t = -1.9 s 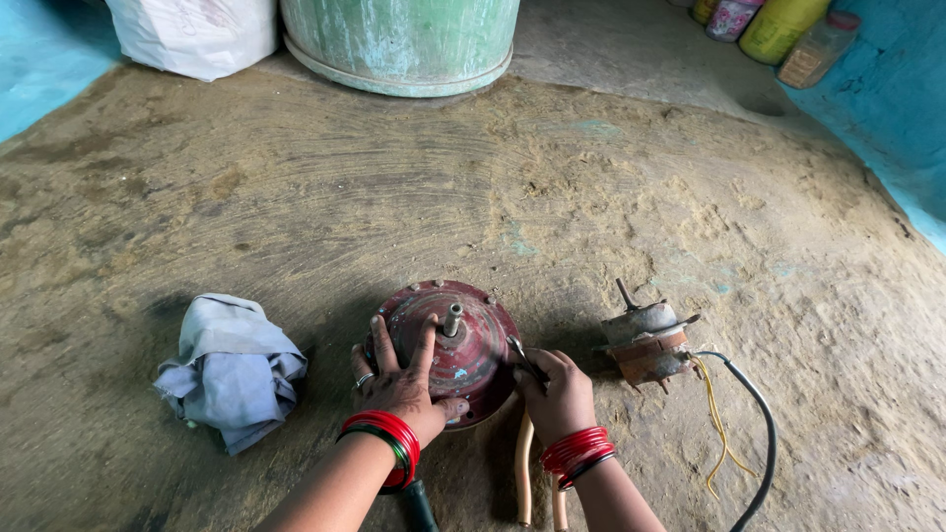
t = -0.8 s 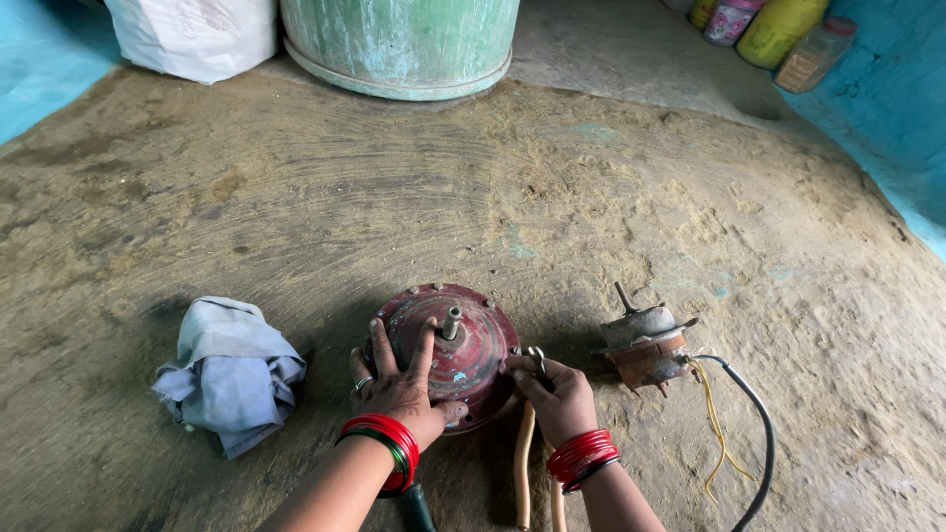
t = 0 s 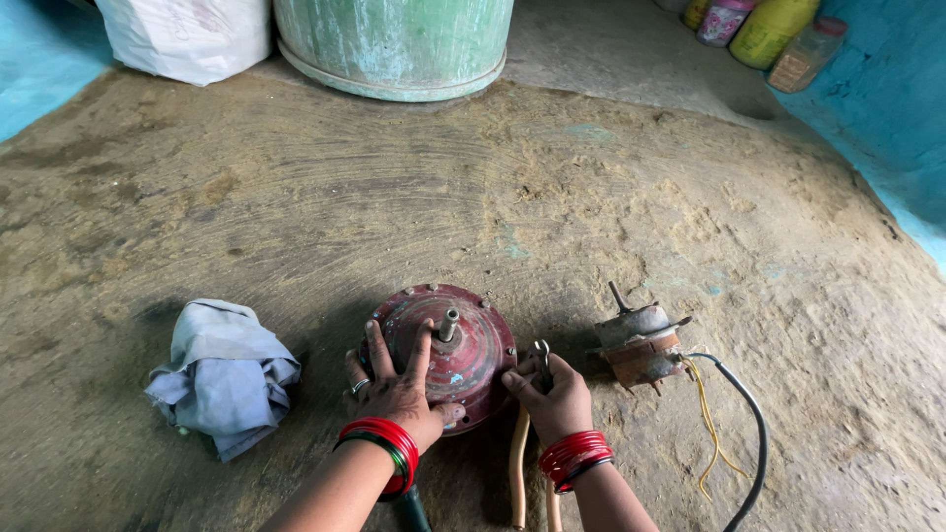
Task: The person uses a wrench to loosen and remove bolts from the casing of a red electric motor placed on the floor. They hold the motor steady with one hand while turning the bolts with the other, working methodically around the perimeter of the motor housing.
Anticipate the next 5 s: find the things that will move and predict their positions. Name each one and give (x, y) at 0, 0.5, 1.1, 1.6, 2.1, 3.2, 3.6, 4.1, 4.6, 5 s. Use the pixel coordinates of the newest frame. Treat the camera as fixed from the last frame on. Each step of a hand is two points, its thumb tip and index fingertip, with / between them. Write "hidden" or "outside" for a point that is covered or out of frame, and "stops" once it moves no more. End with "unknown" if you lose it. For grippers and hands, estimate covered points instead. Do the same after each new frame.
small metal wrench: (545, 369) (538, 370) (537, 360) (531, 357) (531, 356) (543, 360) (549, 359) (536, 363) stops
right hand: (509, 377)/(520, 375) (511, 372)/(514, 364) (503, 367)/(513, 365) (503, 365)/(519, 372) (498, 362)/(511, 368) (509, 367)/(520, 364) (515, 362)/(519, 359) (502, 370)/(506, 358) stops

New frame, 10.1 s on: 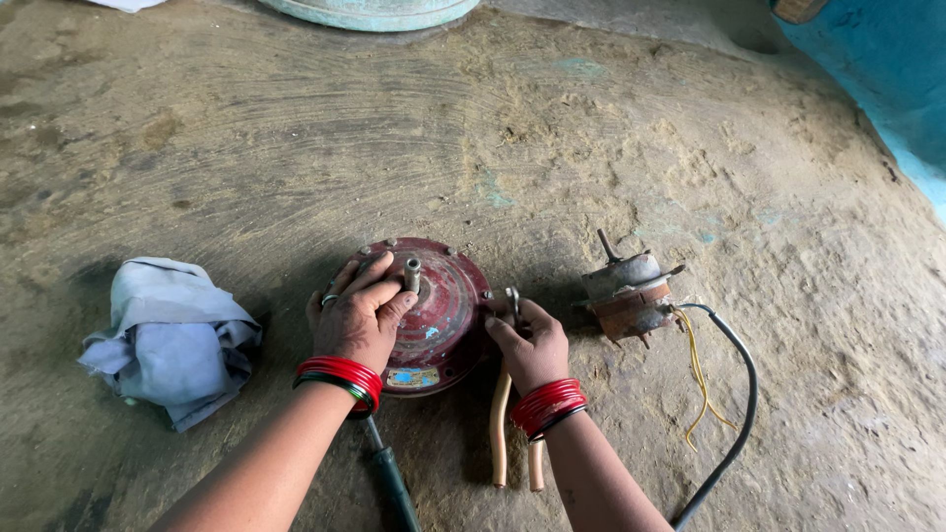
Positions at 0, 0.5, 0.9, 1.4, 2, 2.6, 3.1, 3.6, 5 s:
small metal wrench: (519, 316) (524, 315) (527, 316) (518, 318) (513, 317) (516, 317) (514, 318) (512, 318) (509, 356)
left hand: (413, 297)/(406, 288) (413, 299)/(406, 291) (414, 300)/(407, 289) (414, 299)/(406, 292) (414, 299)/(407, 291) (414, 299)/(408, 289) (414, 299)/(408, 288) (415, 298)/(409, 287) (438, 376)/(403, 272)
right hand: (491, 318)/(494, 311) (509, 326)/(504, 317) (507, 324)/(504, 310) (493, 319)/(501, 318) (491, 323)/(491, 313) (495, 322)/(491, 307) (491, 323)/(494, 314) (495, 324)/(492, 307) (509, 352)/(494, 339)

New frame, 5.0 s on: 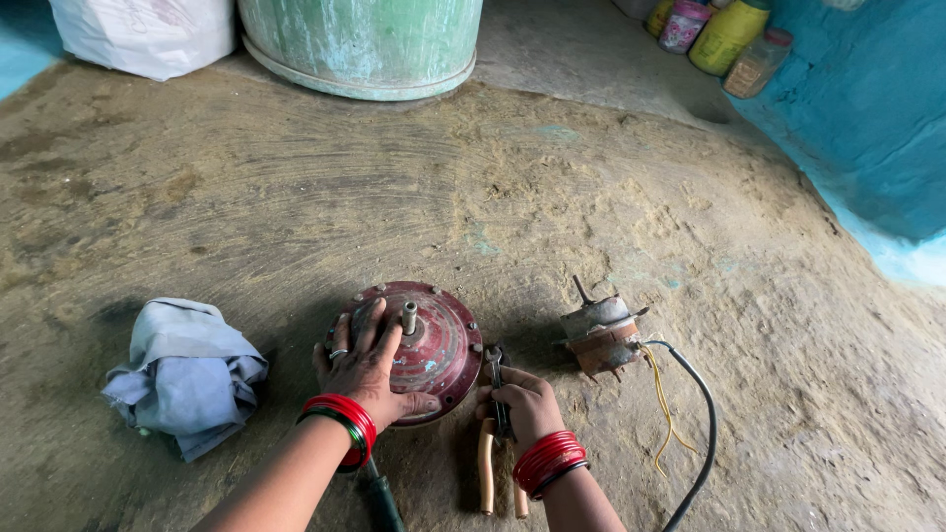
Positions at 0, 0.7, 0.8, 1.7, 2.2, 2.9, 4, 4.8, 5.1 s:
small metal wrench: (498, 389) (491, 384) (491, 386) (492, 386) (501, 377) (498, 370) (491, 363) (505, 358) (507, 358)
left hand: (433, 407)/(402, 311) (434, 405)/(404, 309) (434, 406)/(405, 312) (405, 340)/(393, 311) (428, 340)/(402, 305) stops
right hand: (498, 385)/(483, 374) (492, 385)/(479, 370) (491, 382)/(480, 374) (493, 383)/(480, 379) (506, 376)/(499, 368) (503, 369)/(496, 367) (495, 363)/(483, 384) (508, 365)/(499, 373) (514, 366)/(518, 378)

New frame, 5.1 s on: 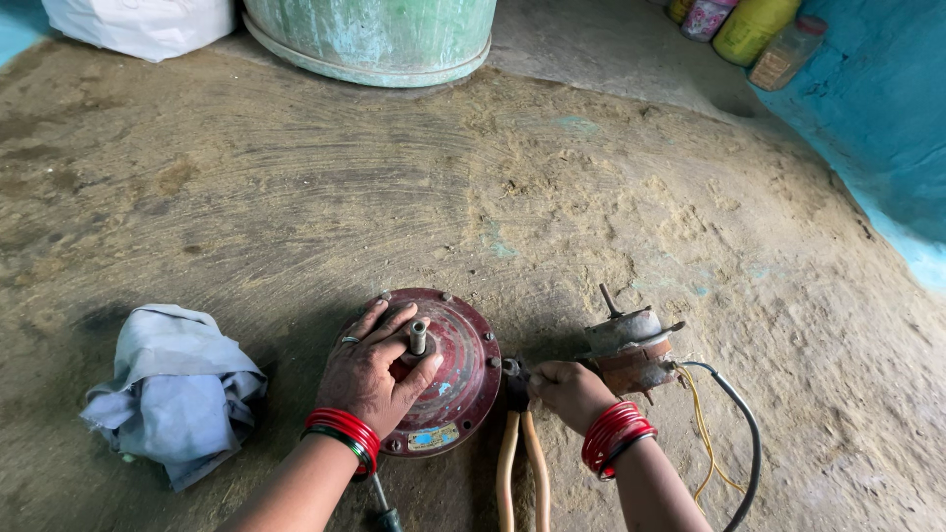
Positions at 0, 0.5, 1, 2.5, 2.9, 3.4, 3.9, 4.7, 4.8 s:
small metal wrench: (525, 375) (520, 363) (516, 367) (518, 406) (523, 402) (514, 391) (518, 386) (511, 386) (509, 384)
right hand: (532, 385)/(536, 397) (532, 367)/(537, 375) (525, 372)/(534, 384) (521, 406)/(506, 413) (521, 409)/(512, 400) (527, 396)/(503, 401) (527, 400)/(522, 399) (519, 396)/(511, 400) (516, 394)/(509, 400)

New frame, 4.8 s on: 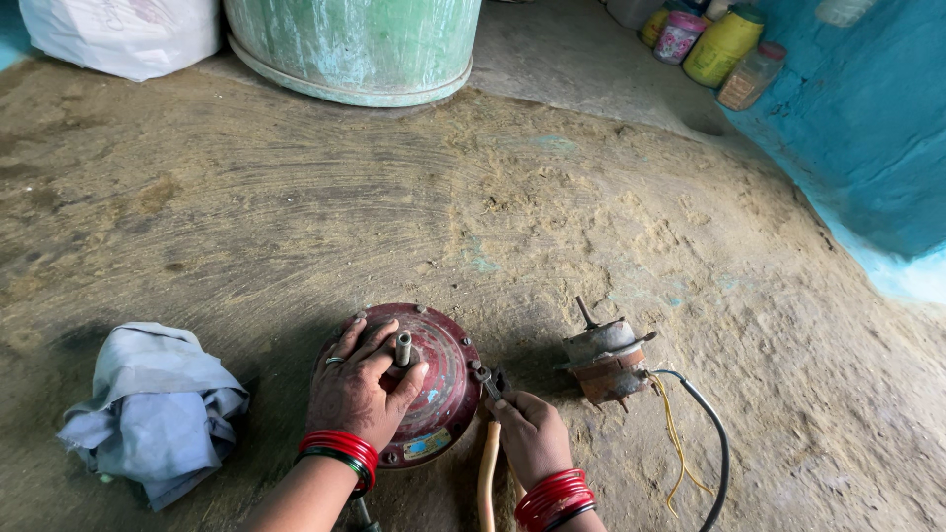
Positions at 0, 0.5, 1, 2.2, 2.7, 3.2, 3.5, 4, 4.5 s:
small metal wrench: (492, 392) (490, 389) (487, 387) (496, 388) (500, 383) (499, 380) (496, 376) (496, 376) (480, 369)
right hand: (499, 401)/(493, 407) (497, 398)/(492, 404) (492, 393)/(492, 406) (502, 400)/(496, 406) (509, 393)/(501, 406) (511, 387)/(512, 402) (508, 378)/(513, 383) (508, 382)/(505, 384) (489, 376)/(489, 378)

